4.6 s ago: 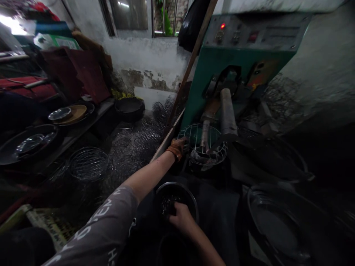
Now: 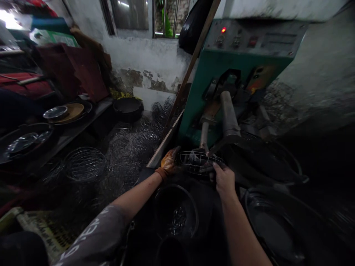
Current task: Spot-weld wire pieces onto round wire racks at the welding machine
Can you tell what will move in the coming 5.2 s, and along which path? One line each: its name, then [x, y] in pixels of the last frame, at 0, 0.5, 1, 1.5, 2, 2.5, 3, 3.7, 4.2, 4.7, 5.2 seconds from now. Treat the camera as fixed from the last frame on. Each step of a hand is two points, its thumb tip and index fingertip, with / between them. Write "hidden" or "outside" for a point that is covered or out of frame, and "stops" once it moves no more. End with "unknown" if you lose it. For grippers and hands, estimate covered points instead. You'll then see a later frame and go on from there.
left hand: [186, 168]/[180, 150] [186, 165]/[181, 150] [188, 166]/[184, 150] [187, 165]/[184, 150] [192, 165]/[190, 148] [196, 166]/[194, 148] [191, 166]/[187, 147] [190, 165]/[189, 149] [193, 165]/[193, 149] [196, 165]/[195, 147] [187, 163]/[186, 149]
right hand: [212, 160]/[213, 166] [211, 159]/[212, 163] [216, 161]/[218, 165] [218, 161]/[221, 167] [220, 164]/[223, 169] [220, 164]/[224, 171] [224, 167]/[221, 173] [211, 163]/[210, 166] [215, 163]/[214, 164] [220, 165]/[218, 167] [204, 162]/[204, 163]

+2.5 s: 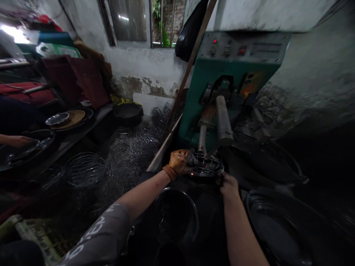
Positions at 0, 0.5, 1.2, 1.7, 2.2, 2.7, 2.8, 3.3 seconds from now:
left hand: [195, 168]/[193, 150] [190, 168]/[185, 149] [189, 167]/[187, 152] [192, 167]/[192, 152] [195, 168]/[193, 150] [186, 166]/[185, 151] [187, 167]/[187, 152] [193, 167]/[189, 155]
right hand: [218, 166]/[223, 173] [222, 169]/[220, 174] [210, 165]/[209, 168] [213, 165]/[213, 166] [218, 167]/[217, 169] [202, 164]/[203, 165] [206, 165]/[206, 166] [210, 171]/[213, 171]

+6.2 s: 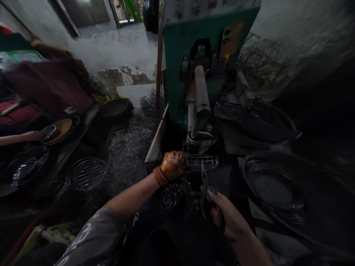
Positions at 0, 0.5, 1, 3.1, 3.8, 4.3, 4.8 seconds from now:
round wire rack: [200, 162] [201, 160] [200, 159] [200, 157] [198, 151] [193, 141] [193, 139]
pliers with yellow-black handles: [207, 194] [209, 198] [209, 197] [207, 194] [201, 176] [197, 164] [196, 158]
left hand: [185, 166]/[186, 158] [195, 178]/[194, 169] [194, 171]/[193, 167] [193, 171]/[186, 173] [190, 157]/[187, 162] [184, 141]/[182, 147] [183, 137]/[181, 143]

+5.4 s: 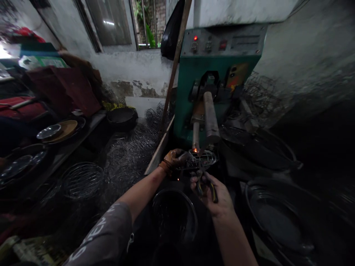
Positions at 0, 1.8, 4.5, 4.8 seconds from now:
round wire rack: [199, 160] [192, 162] [203, 163] [202, 162]
left hand: [188, 155]/[187, 157] [179, 167]/[174, 154] [195, 167]/[193, 151] [196, 167]/[193, 151]
right hand: [202, 173]/[203, 174] [225, 192]/[224, 194] [216, 165]/[215, 170] unknown

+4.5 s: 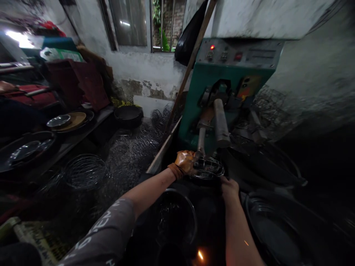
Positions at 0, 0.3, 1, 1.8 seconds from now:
round wire rack: [206, 168] [205, 167] [199, 165] [202, 164]
left hand: [199, 171]/[198, 155] [200, 170]/[198, 154] [185, 166]/[185, 154] [194, 168]/[193, 154]

